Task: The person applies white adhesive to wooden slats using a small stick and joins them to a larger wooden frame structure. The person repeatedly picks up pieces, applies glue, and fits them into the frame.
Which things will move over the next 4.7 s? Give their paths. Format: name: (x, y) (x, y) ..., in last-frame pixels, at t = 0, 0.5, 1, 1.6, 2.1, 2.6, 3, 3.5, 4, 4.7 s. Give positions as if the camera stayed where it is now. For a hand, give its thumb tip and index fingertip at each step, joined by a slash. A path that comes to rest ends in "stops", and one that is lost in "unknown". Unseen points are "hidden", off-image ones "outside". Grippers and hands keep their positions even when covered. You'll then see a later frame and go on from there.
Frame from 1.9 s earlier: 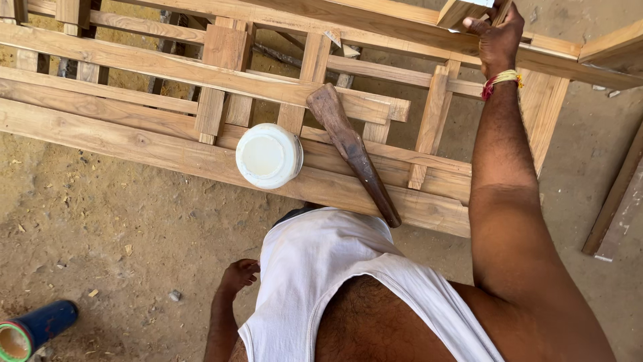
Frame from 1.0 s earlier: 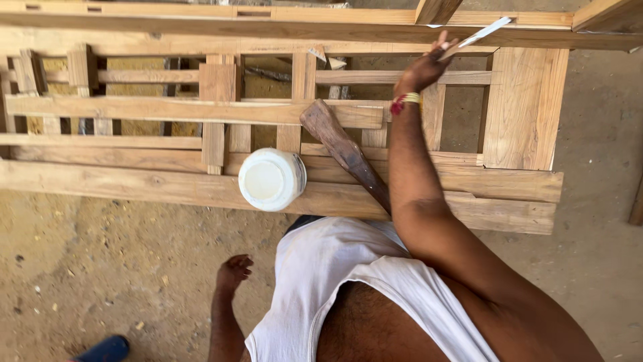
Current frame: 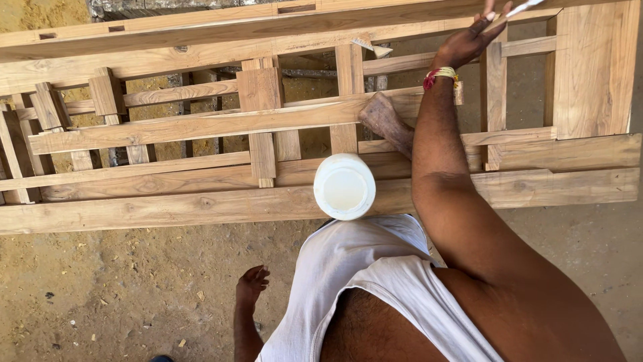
flat wooden glue stick: (510, 14) (323, 8) (287, 8) (507, 39) (456, 135) (454, 169) (419, 100) (374, 95) (338, 139) (285, 203)
left hand: (267, 266)/(266, 264) (268, 263)/(269, 264) (275, 276)/(278, 276) (252, 230)/(252, 229) (281, 94)/(237, 61) (280, 92)/(233, 70) (256, 85)/(221, 72) (196, 161)/(174, 143) (121, 141)/(113, 139) (132, 95)/(93, 80)
right hand: (495, 15)/(513, 5) (325, 25)/outside (308, 18)/outside (472, 41)/(469, 36) (433, 142)/(431, 139) (435, 175)/(433, 169) (408, 120)/(409, 112) (365, 114)/(366, 107) (360, 183)/(364, 172) (292, 220)/(289, 211)

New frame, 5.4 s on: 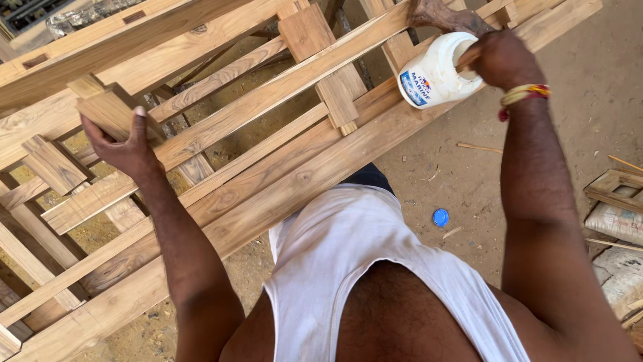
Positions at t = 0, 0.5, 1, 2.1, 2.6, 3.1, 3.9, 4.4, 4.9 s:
flat wooden glue stick: (468, 58) (499, 71) (482, 97) (394, 97) (388, 82) (401, 71) (400, 76) (374, 90) (395, 59)
short wooden block with tenon: (108, 111) (262, 130) (365, 117) (380, 140) (366, 129) (372, 118) (375, 114) (374, 113) (360, 102)
left hand: (143, 112)/(87, 113) (268, 141)/(249, 125) (363, 129)/(334, 112) (380, 145)/(355, 131) (370, 133)/(337, 114) (374, 125)/(338, 107) (373, 123)/(342, 102) (375, 122)/(342, 102) (364, 110)/(333, 103)
right hand: (473, 60)/(478, 52) (524, 80)/(521, 86) (504, 100)/(500, 99) (431, 87)/(424, 78) (434, 68)/(426, 62) (443, 57)/(430, 59) (432, 53)/(421, 51) (412, 66)/(399, 66) (426, 54)/(412, 58)

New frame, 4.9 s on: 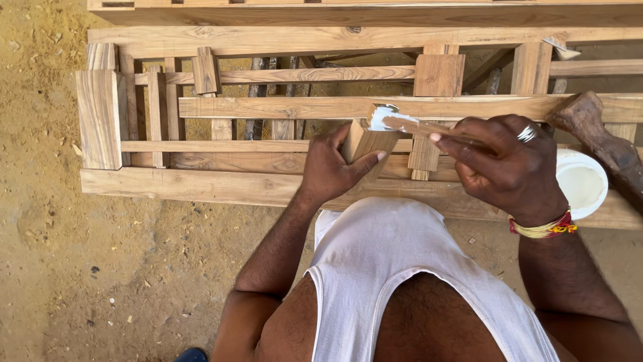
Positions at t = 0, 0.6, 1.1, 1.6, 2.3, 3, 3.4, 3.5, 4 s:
flat wooden glue stick: (427, 131) (430, 130) (410, 140) (408, 147) (425, 111) (429, 109) (438, 123) (425, 130) (414, 122)
short wooden block with tenon: (370, 144) (362, 136) (362, 126) (359, 125) (361, 126) (358, 126) (361, 143) stops
left hand: (381, 155)/(366, 133) (376, 150)/(359, 127) (365, 142)/(354, 102) (364, 138)/(352, 100) (368, 139)/(356, 100) (369, 142)/(354, 102) (366, 141)/(363, 111) (368, 141)/(363, 111) (372, 146)/(362, 117)
right hand: (463, 146)/(438, 140) (464, 145)/(447, 146) (433, 162)/(430, 145) (435, 167)/(431, 152) (456, 140)/(439, 124) (460, 141)/(447, 129) (467, 146)/(453, 144) (462, 147)/(439, 146) (441, 134)/(427, 134)

